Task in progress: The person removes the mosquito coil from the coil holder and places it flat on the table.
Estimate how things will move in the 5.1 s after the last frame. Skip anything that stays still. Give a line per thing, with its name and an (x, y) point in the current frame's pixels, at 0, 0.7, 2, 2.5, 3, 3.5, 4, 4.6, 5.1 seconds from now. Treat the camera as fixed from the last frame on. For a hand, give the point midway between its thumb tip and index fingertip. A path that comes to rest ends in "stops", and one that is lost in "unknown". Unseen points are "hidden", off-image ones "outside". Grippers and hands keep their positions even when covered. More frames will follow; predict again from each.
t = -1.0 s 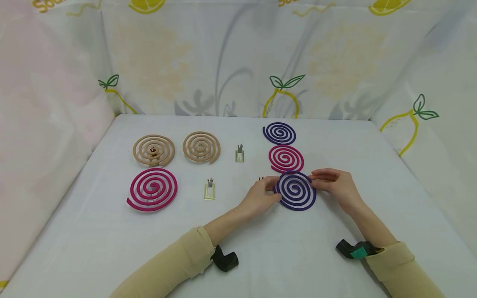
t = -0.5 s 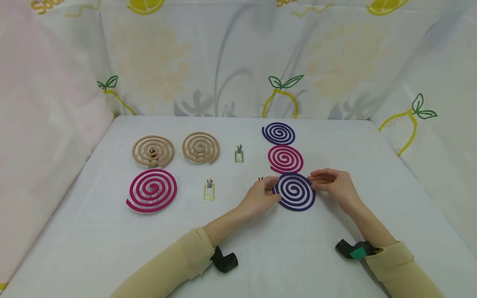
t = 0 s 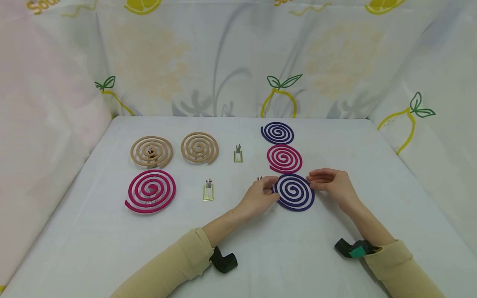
left hand: (275, 187) (276, 189) (187, 135) (175, 137) (177, 141) (178, 144) (179, 147) (180, 145) (179, 142)
right hand: (307, 178) (304, 170) (236, 131) (216, 128) (212, 142) (210, 147) (209, 146) (210, 145) (211, 141)

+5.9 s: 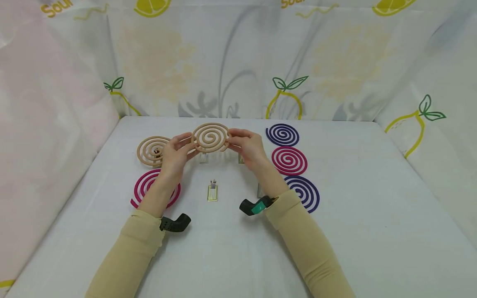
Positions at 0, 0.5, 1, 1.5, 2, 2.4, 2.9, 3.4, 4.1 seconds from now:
tan mosquito coil: (211, 137) (215, 138) (231, 137) (250, 137) (266, 135) (278, 132) (293, 128) (300, 131) (311, 136)
left hand: (189, 137) (194, 138) (212, 137) (232, 137) (249, 136) (260, 130) (274, 128) (280, 132) (292, 136)
right hand: (224, 134) (228, 136) (245, 137) (264, 135) (280, 133) (292, 130) (307, 126) (315, 127) (326, 133)

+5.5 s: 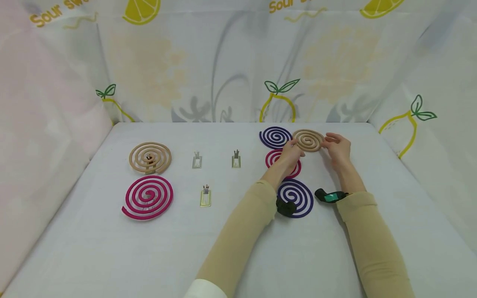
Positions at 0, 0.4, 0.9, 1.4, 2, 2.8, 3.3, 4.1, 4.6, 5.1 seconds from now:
left hand: (298, 147) (298, 146) (299, 146) (298, 147) (287, 146) (213, 159) (164, 162) (121, 179) (130, 185) (129, 187)
right hand: (321, 138) (320, 138) (321, 138) (321, 133) (295, 126) (250, 139) (206, 147) (162, 174) (159, 188) (161, 191)

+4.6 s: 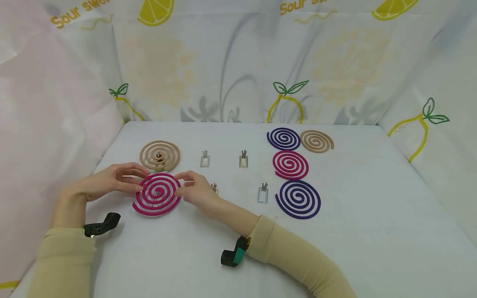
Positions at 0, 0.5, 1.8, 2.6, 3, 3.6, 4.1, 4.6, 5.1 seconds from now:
pink mosquito coil: (158, 194) (157, 194) (157, 193) (156, 192) (157, 187) (161, 183) (167, 177) (172, 173) (177, 167)
left hand: (140, 182) (140, 183) (140, 185) (139, 183) (139, 179) (141, 174) (147, 170) (151, 168) (157, 163)
right hand: (168, 185) (170, 188) (169, 191) (170, 189) (170, 184) (174, 180) (181, 173) (185, 169) (190, 163)

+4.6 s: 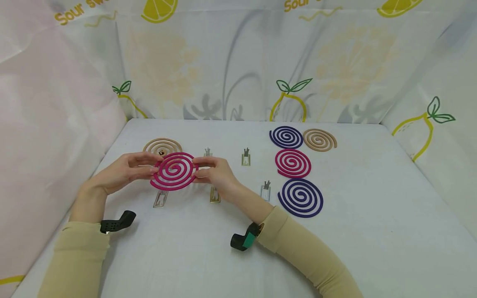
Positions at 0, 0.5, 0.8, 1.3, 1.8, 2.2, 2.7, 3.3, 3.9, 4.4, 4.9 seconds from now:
pink mosquito coil: (175, 171) (180, 165) (180, 163) (190, 159) (200, 159) (205, 160) (211, 160) (222, 161) (232, 160) (242, 160) (254, 159)
left hand: (154, 165) (159, 161) (159, 159) (166, 156) (177, 157) (183, 158) (189, 158) (199, 159) (208, 157) (219, 156) (231, 155)
right hand: (188, 167) (192, 161) (193, 159) (203, 155) (215, 154) (220, 155) (225, 157) (237, 157) (247, 156) (258, 155) (270, 155)

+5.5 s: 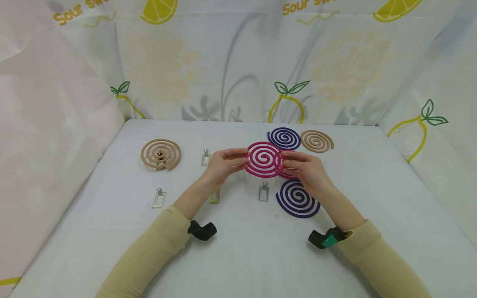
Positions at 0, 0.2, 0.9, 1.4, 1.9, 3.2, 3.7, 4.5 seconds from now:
pink mosquito coil: (264, 159) (269, 159) (284, 158) (293, 158) (302, 157) (319, 160) (322, 160) (328, 164)
left hand: (243, 155) (247, 155) (263, 153) (273, 153) (283, 152) (299, 157) (301, 159) (309, 163)
right hand: (280, 155) (284, 155) (298, 155) (309, 154) (318, 152) (334, 154) (339, 155) (345, 156)

